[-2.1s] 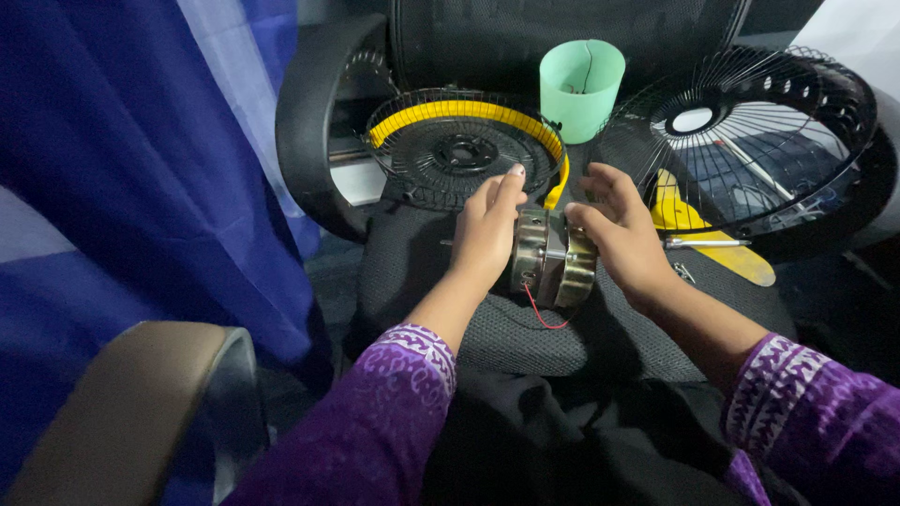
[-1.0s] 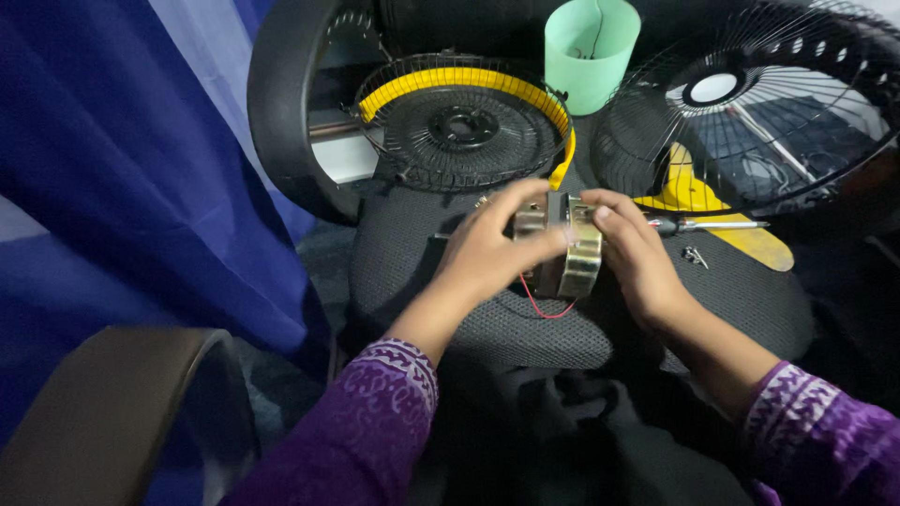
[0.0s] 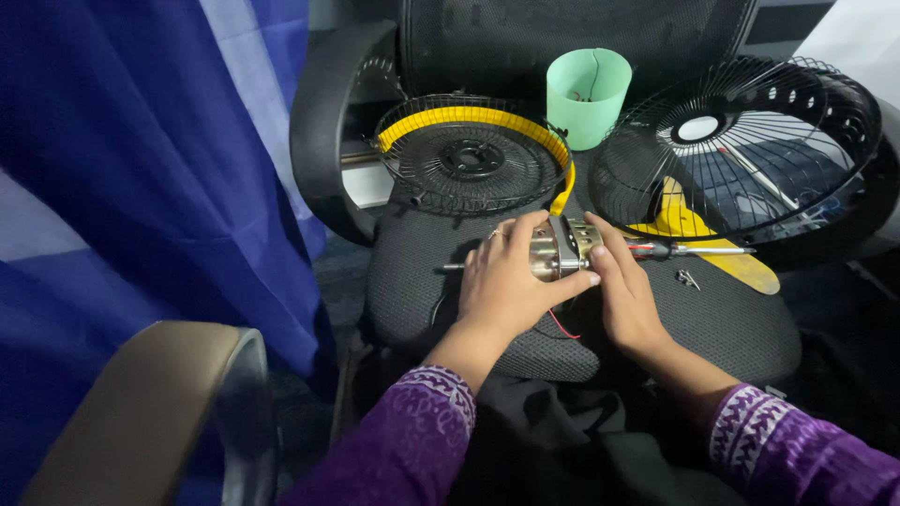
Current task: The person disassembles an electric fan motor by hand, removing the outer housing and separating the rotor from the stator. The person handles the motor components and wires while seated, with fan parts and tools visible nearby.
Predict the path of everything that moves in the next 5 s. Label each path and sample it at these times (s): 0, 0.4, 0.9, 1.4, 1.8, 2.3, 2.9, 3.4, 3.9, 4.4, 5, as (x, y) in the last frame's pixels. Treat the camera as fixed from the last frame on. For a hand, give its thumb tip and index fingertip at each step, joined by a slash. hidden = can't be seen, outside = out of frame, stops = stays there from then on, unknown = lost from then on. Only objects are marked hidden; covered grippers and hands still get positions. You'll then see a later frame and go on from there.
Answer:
left hand: (592, 282)/(540, 211) (596, 282)/(536, 213) (587, 290)/(544, 212) (588, 288)/(548, 208) (573, 279)/(546, 208) (548, 266)/(544, 213) (559, 265)/(548, 207) (577, 285)/(546, 249) (582, 278)/(555, 260) (579, 279)/(558, 266) (570, 272)/(541, 259)
right hand: (601, 249)/(589, 219) (602, 246)/(586, 218) (606, 246)/(587, 220) (601, 255)/(576, 218) (597, 258)/(577, 221) (599, 267)/(575, 223) (594, 260)/(576, 223) (595, 257)/(576, 222) (605, 264)/(578, 222) (599, 261)/(577, 225) (586, 261)/(592, 236)

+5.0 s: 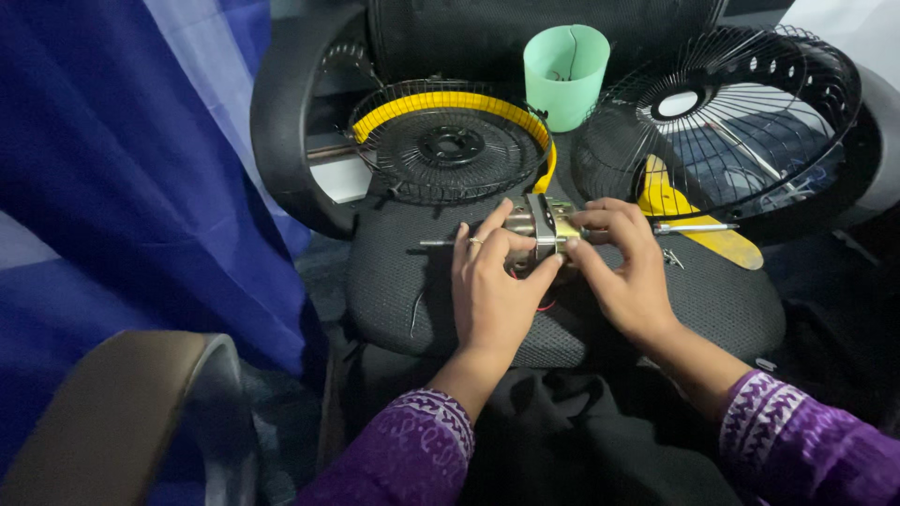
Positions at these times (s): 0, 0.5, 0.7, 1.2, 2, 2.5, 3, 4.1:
left hand: (556, 260)/(526, 249) (554, 244)/(523, 235) (555, 236)/(521, 218) (552, 220)/(525, 208) (550, 218)/(525, 210) (549, 229)/(523, 219) stops
right hand: (572, 248)/(577, 222) (570, 234)/(571, 223) (570, 222)/(572, 211) (567, 233)/(564, 198) (564, 233)/(578, 189) (568, 216)/(562, 202) (569, 216)/(568, 209) (572, 209)/(565, 205)

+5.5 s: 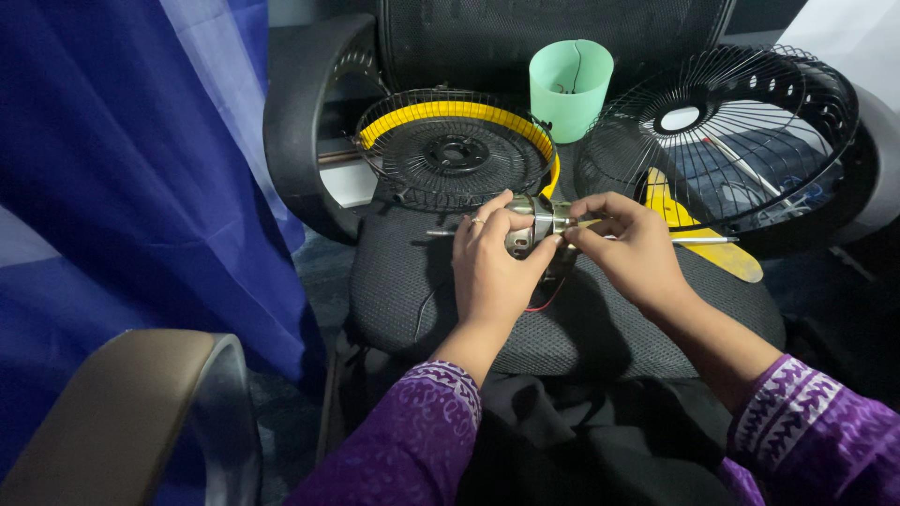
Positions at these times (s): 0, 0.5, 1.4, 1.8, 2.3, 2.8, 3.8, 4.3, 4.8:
long metal bolt: (585, 224) (580, 221) (652, 253) (679, 265) (684, 273) stops
left hand: (554, 239)/(528, 228) (553, 238)/(528, 227) (559, 234)/(530, 222) (559, 235)/(532, 222) (559, 235)/(530, 224) (559, 236)/(529, 223) (554, 235)/(518, 212) (551, 236)/(517, 213) (524, 219)/(520, 205)
right hand: (575, 238)/(575, 217) (575, 229)/(574, 216) (634, 263)/(647, 252) (672, 271)/(678, 255) (661, 270)/(669, 260) (632, 256)/(638, 236) (567, 242)/(572, 210) (565, 242)/(563, 212) (565, 250)/(564, 216)

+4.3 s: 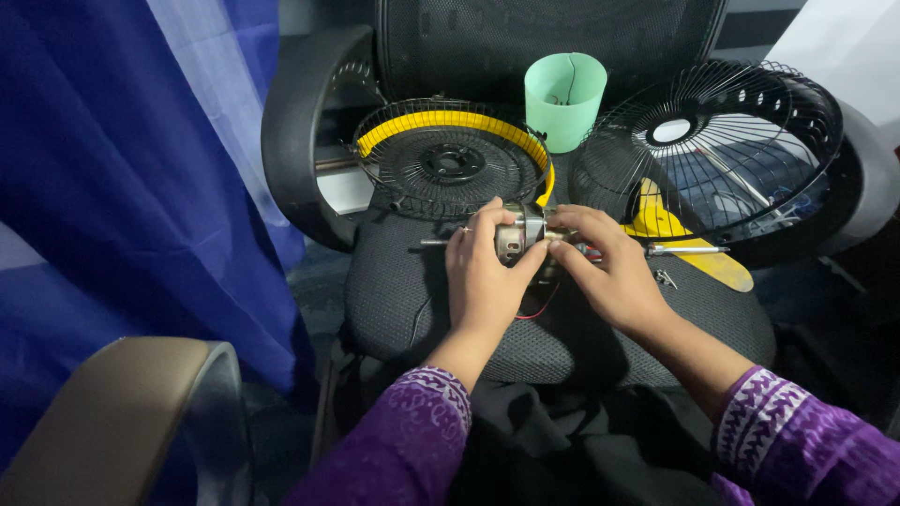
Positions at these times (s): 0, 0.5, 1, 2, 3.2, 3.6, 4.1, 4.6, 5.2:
metal fan motor with red wire: (530, 239) (533, 244) (531, 245) (539, 244) (545, 235) (539, 239) (538, 241) (536, 244) (554, 258)
long metal bolt: hidden hidden hidden (579, 236) (655, 271) (654, 275) (653, 280) (652, 285) hidden
left hand: (542, 244)/(508, 221) (515, 227)/(512, 214) (503, 218)/(498, 211) (557, 228)/(541, 234) (575, 249)/(537, 202) (568, 253)/(533, 203) (557, 273)/(511, 194) (528, 285)/(511, 197) (558, 255)/(538, 239)
right hand: (555, 249)/(553, 221) (556, 258)/(554, 225) (556, 257)/(551, 225) (565, 247)/(555, 229) (660, 280)/(667, 264) (652, 274)/(658, 261) (582, 273)/(584, 228) (557, 279)/(561, 237) (579, 240)/(575, 248)

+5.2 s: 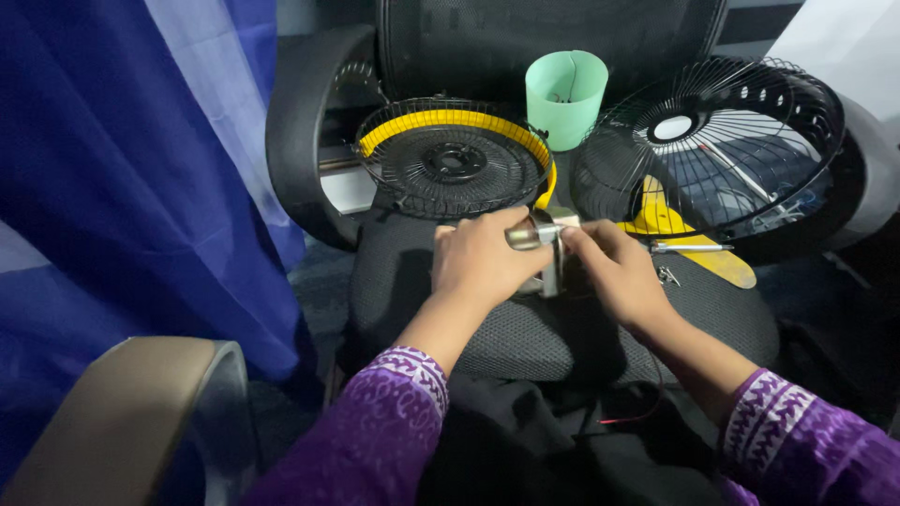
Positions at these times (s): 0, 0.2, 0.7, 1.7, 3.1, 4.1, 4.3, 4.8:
left hand: (550, 250)/(531, 235) (543, 248)/(526, 209) (561, 259)/(528, 229) (563, 278)/(529, 234) stops
right hand: (572, 235)/(569, 243) (567, 230)/(571, 220) (570, 229)/(552, 217) stops

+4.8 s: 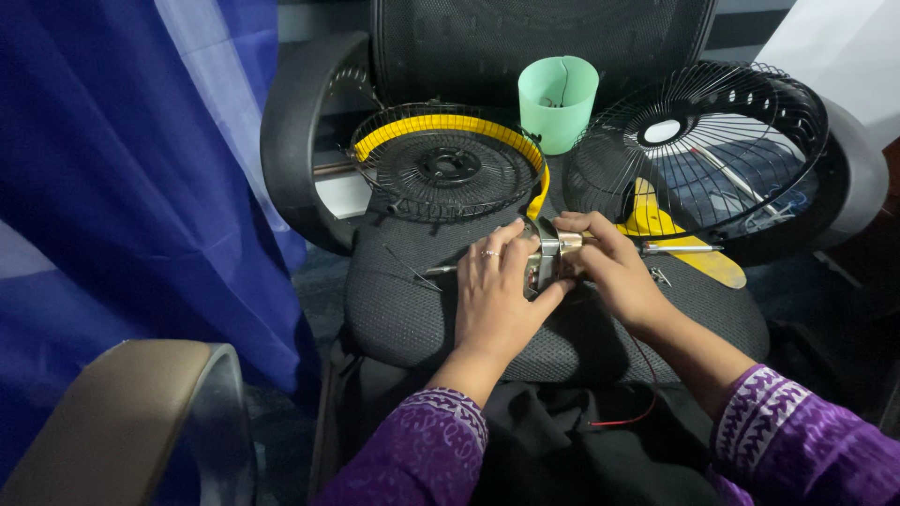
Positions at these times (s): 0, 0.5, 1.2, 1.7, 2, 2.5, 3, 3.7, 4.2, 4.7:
right hand: (576, 252)/(556, 224) (575, 253)/(559, 225) (575, 247)/(560, 228) (573, 253)/(559, 228) (572, 239)/(557, 229) (562, 228)/(552, 225) (566, 232)/(551, 220) (575, 243)/(555, 222) (574, 244)/(555, 222) (573, 252)/(559, 223)

